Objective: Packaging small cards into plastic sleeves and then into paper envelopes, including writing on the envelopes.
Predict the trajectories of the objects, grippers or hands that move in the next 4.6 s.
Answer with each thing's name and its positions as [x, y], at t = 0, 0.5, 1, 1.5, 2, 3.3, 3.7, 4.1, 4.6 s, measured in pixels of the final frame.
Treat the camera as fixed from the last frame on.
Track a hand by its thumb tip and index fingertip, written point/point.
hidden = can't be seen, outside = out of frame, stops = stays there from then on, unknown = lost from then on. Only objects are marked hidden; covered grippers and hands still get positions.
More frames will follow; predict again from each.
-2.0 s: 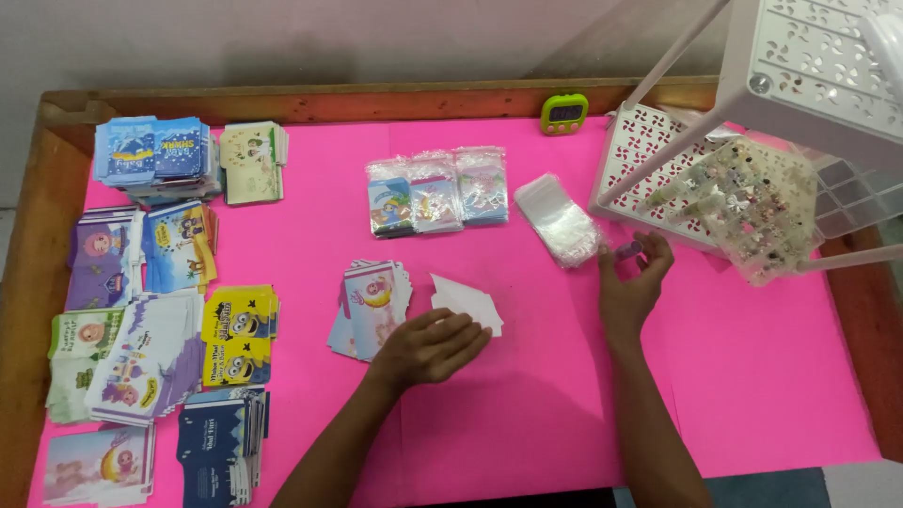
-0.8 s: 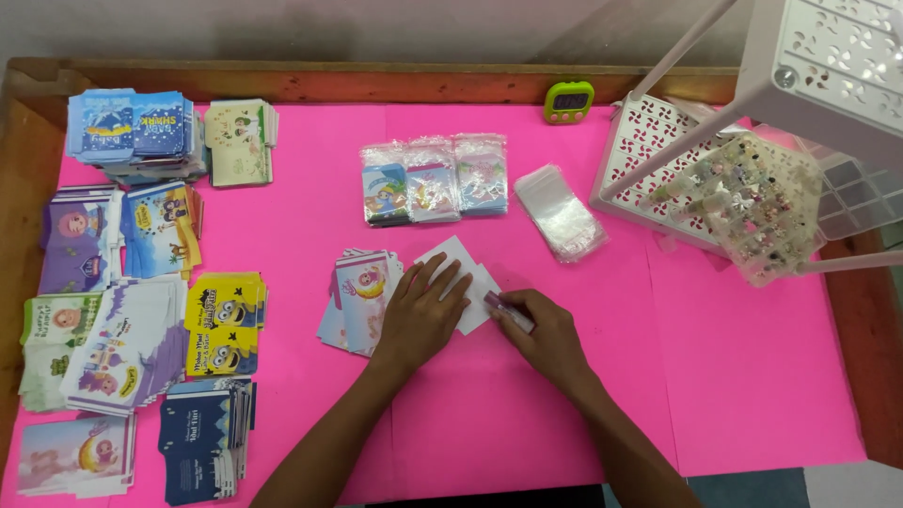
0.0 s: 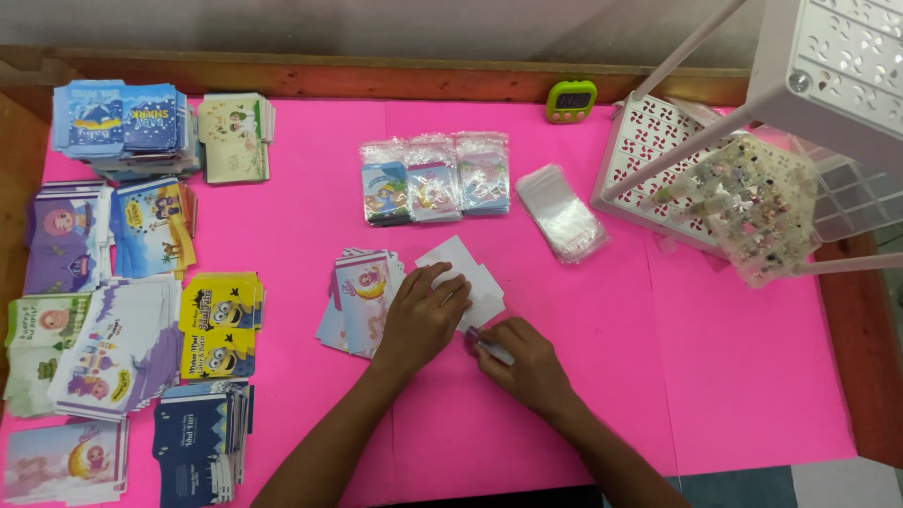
small purple glue stick: [490, 347] [494, 280] [497, 286] [499, 335] [510, 320] [504, 333] [490, 348] [500, 282] [497, 282]
right hand: [479, 343]/[481, 335] [480, 277]/[489, 271] [486, 285]/[494, 279] [487, 337]/[493, 327] [495, 321]/[505, 311] [487, 333]/[497, 326] [479, 343]/[485, 337] [486, 285]/[497, 276] [481, 282]/[493, 275]

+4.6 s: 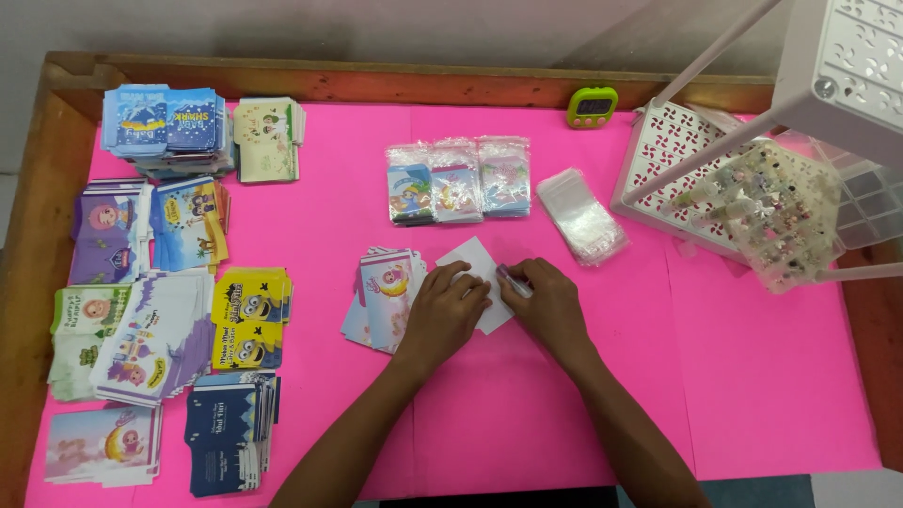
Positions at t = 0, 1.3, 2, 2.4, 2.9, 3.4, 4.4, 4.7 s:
small purple glue stick: [515, 282] [526, 313] [513, 284] [504, 343] [525, 314] [533, 276] [656, 251] [647, 254]
left hand: [487, 298]/[488, 287] [473, 291]/[472, 265] [473, 290]/[471, 263] [472, 290]/[471, 264] [471, 289]/[471, 264] [470, 289]/[471, 263] [499, 335]/[502, 296] [494, 324]/[498, 296]
right hand: [499, 282]/[511, 276] [509, 311]/[522, 305] [498, 281]/[510, 277] [489, 345]/[498, 334] [509, 317]/[521, 309] [516, 275]/[527, 260] [631, 254]/[673, 245] [651, 264]/[715, 270]

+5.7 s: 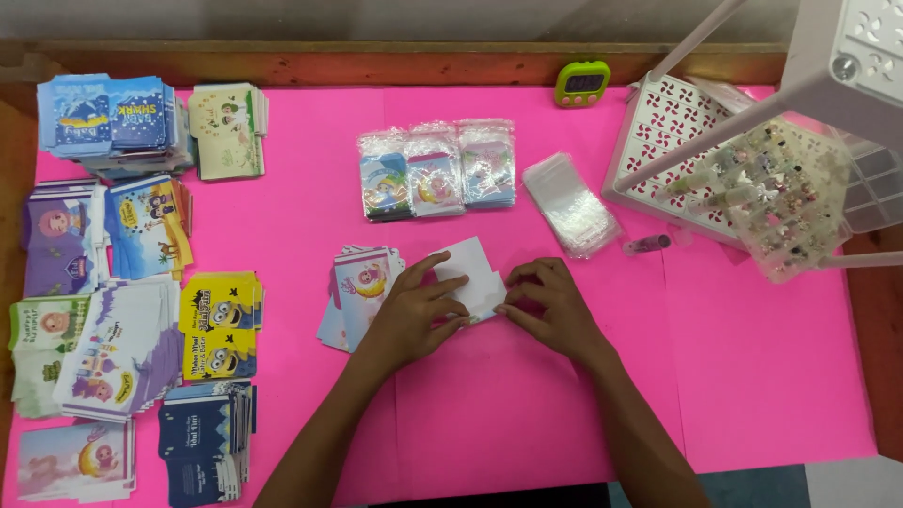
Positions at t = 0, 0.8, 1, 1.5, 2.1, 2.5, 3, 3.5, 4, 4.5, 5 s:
white paper envelope with pastel print: [467, 281] [466, 279] [467, 279] [468, 279] [468, 278] [467, 280] [463, 283] [462, 289] [464, 289] [466, 289] [469, 303]
left hand: [464, 318]/[465, 313] [465, 324]/[476, 320] [466, 326]/[477, 322] [467, 325]/[477, 321] [467, 322]/[477, 320] [459, 327]/[472, 311] [450, 331]/[471, 314] [449, 340]/[469, 314] [448, 338]/[470, 316] [449, 338]/[469, 316] [491, 350]/[488, 319]
right hand: [501, 308]/[507, 304] [499, 307]/[507, 301] [503, 304]/[509, 299] [504, 308]/[509, 295] [504, 309]/[508, 298] [506, 309]/[506, 299] [500, 316]/[500, 321] [462, 341]/[479, 355] [494, 331]/[504, 345] [516, 324]/[525, 336] [508, 310]/[521, 293]

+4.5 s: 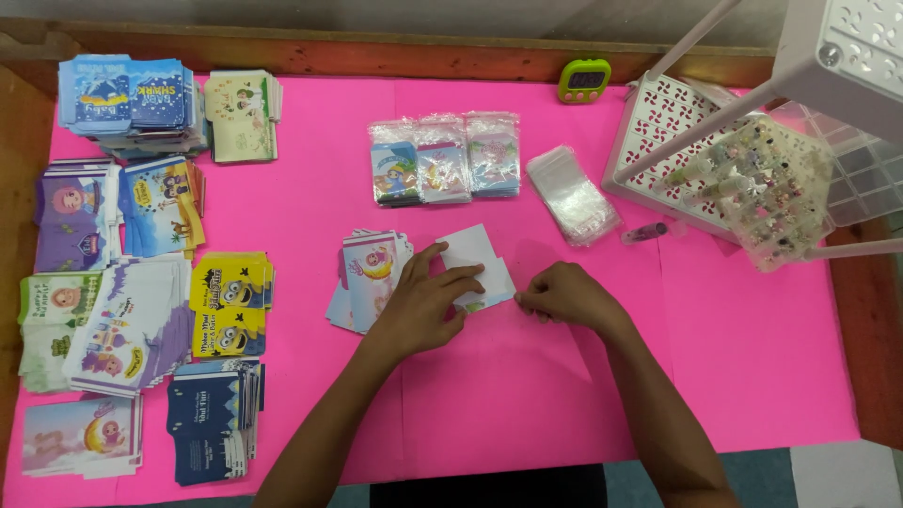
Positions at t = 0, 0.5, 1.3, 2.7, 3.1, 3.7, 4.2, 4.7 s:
white paper envelope with pastel print: [474, 268] [476, 283] [490, 286] [487, 296] [485, 295] [487, 303] [490, 299] [496, 304]
left hand: [457, 314]/[476, 294] [497, 326]/[494, 297] [503, 311]/[510, 274] [487, 294]/[490, 273] [486, 289]/[490, 276] [491, 290]/[493, 266] [488, 274]/[487, 276] [496, 278]/[495, 276]
right hand: [521, 302]/[529, 314] [513, 289]/[526, 274] [524, 284]/[526, 268] [518, 295]/[512, 263] [524, 284]/[512, 277] [515, 287]/[511, 275] [503, 287]/[502, 277] [506, 273]/[506, 274]

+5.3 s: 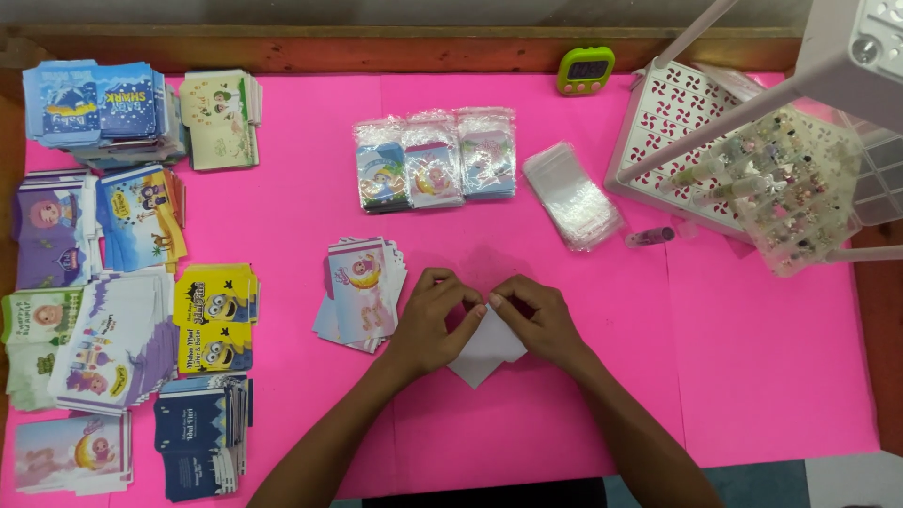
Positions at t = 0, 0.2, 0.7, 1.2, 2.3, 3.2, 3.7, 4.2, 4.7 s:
white paper envelope with pastel print: [484, 343] [485, 340] [484, 342] [485, 346] [475, 357] [452, 352] [507, 247] [509, 260] [508, 263]
left hand: [485, 307]/[481, 307] [483, 307]/[479, 307] [482, 313]/[483, 308] [480, 311]/[481, 306] [478, 329]/[473, 327] [459, 329]/[456, 325] [483, 302]/[445, 255] [479, 296]/[454, 261] [477, 295]/[469, 276]
right hand: [495, 291]/[488, 302] [493, 295]/[487, 306] [494, 290]/[491, 305] [496, 290]/[492, 301] [482, 327]/[490, 338] [487, 326]/[479, 317] [506, 284]/[510, 276] [495, 292]/[494, 287] [493, 291]/[494, 300]

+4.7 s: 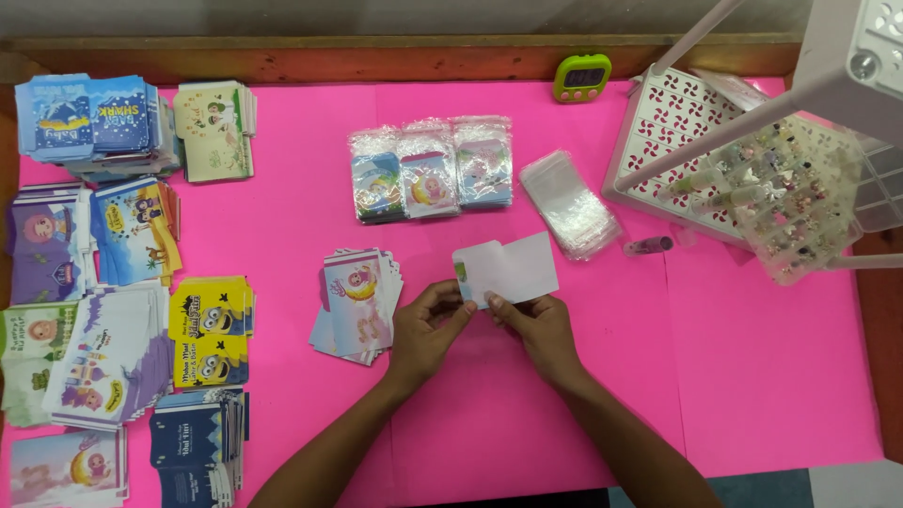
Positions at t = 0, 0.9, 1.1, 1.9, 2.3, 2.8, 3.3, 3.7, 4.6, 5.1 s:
white paper envelope with pastel print: [505, 271] [493, 271] [474, 278] [485, 280] [490, 280] [485, 277] [486, 277] [486, 280] [498, 295] [500, 299]
left hand: [474, 304]/[466, 285] [474, 305]/[458, 267] [475, 306]/[459, 265] [474, 300]/[473, 284] [471, 297]/[478, 288] [470, 296]/[470, 284] [470, 297]/[469, 283] [470, 298]/[470, 285] [476, 310]/[476, 295] [477, 311]/[478, 297]
right hand: [491, 299]/[492, 308] [501, 305]/[500, 273] [476, 329]/[495, 260] [491, 300]/[491, 281] [494, 297]/[499, 290] [491, 301]/[497, 283] [497, 304]/[502, 281] [495, 305]/[500, 285] [502, 296]/[509, 297] [507, 289]/[511, 294]

